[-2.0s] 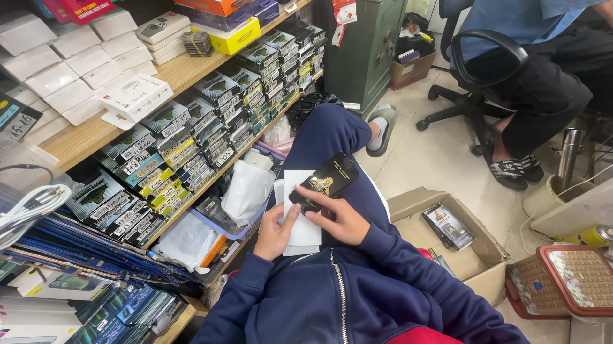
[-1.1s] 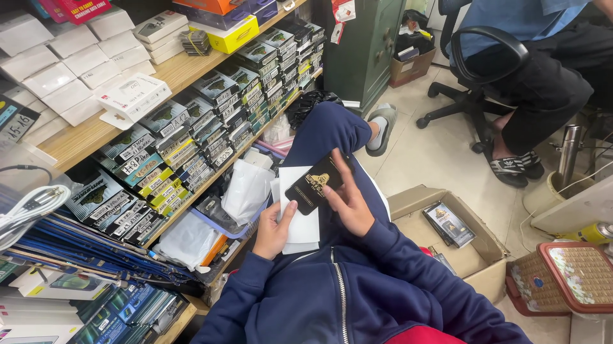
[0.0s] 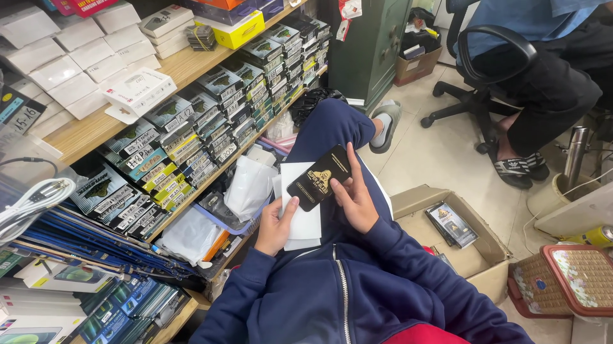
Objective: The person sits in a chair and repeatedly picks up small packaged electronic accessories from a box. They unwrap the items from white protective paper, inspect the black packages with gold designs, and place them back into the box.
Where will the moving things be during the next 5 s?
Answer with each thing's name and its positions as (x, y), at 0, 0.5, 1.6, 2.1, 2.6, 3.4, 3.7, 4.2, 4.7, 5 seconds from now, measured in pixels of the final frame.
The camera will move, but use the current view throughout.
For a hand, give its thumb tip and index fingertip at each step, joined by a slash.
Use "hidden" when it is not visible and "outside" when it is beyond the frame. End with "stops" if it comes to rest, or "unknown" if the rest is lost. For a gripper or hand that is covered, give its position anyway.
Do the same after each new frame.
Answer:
right hand: (339, 182)/(351, 148) (314, 208)/(300, 188) (327, 188)/(316, 177) (332, 186)/(348, 147) (311, 212)/(299, 191) (318, 196)/(319, 155) (310, 214)/(297, 189) (321, 197)/(315, 169) (320, 196)/(324, 155) (311, 212)/(299, 193)

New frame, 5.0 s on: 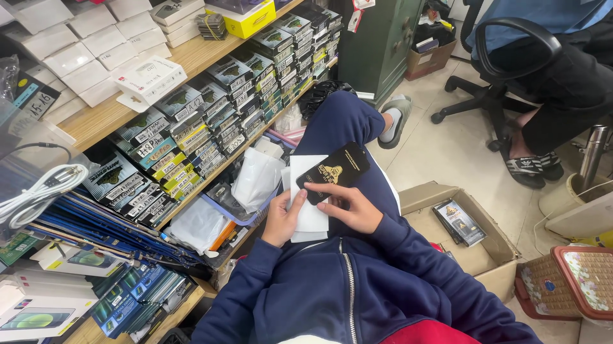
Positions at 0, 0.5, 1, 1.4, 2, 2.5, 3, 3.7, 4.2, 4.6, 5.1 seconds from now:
black screen protector with gold design: (332, 172) (332, 172) (332, 171) (339, 176) (340, 185) (360, 161) (364, 156) (356, 160) (347, 163) stops
white paper sleeves: (307, 200) (308, 199) (308, 199) (310, 202) (312, 210) stops
left hand: (308, 186)/(310, 205) (307, 184)/(310, 202) (308, 186)/(309, 205) (318, 192)/(314, 209) (310, 190)/(318, 200) (318, 191)/(320, 201) (320, 196)/(322, 198) (319, 197)/(322, 198) (318, 195)/(323, 192) (318, 198)/(320, 200) (320, 199)/(321, 199)
right hand: (320, 205)/(308, 186) (334, 183)/(326, 165) (350, 171)/(373, 138) (339, 179)/(336, 175) (335, 184)/(333, 183) (358, 160)/(353, 157) (358, 166)/(354, 165) (355, 168)/(348, 163) (344, 168)/(340, 169) (335, 173)/(337, 181) (330, 182)/(331, 177)

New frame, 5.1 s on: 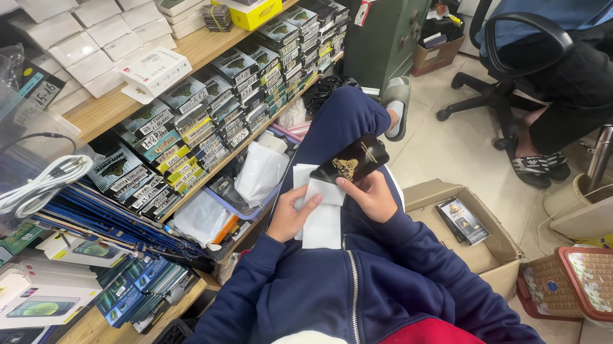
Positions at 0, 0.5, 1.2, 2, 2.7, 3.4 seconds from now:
black screen protector with gold design: (350, 163) (368, 153) (357, 158) (352, 164) (343, 173) (338, 178)
right hand: (334, 179)/(336, 173) (357, 163)/(352, 155) (347, 174)/(346, 158) (333, 183)/(382, 126) (335, 182)/(354, 144) (340, 175)/(348, 159)

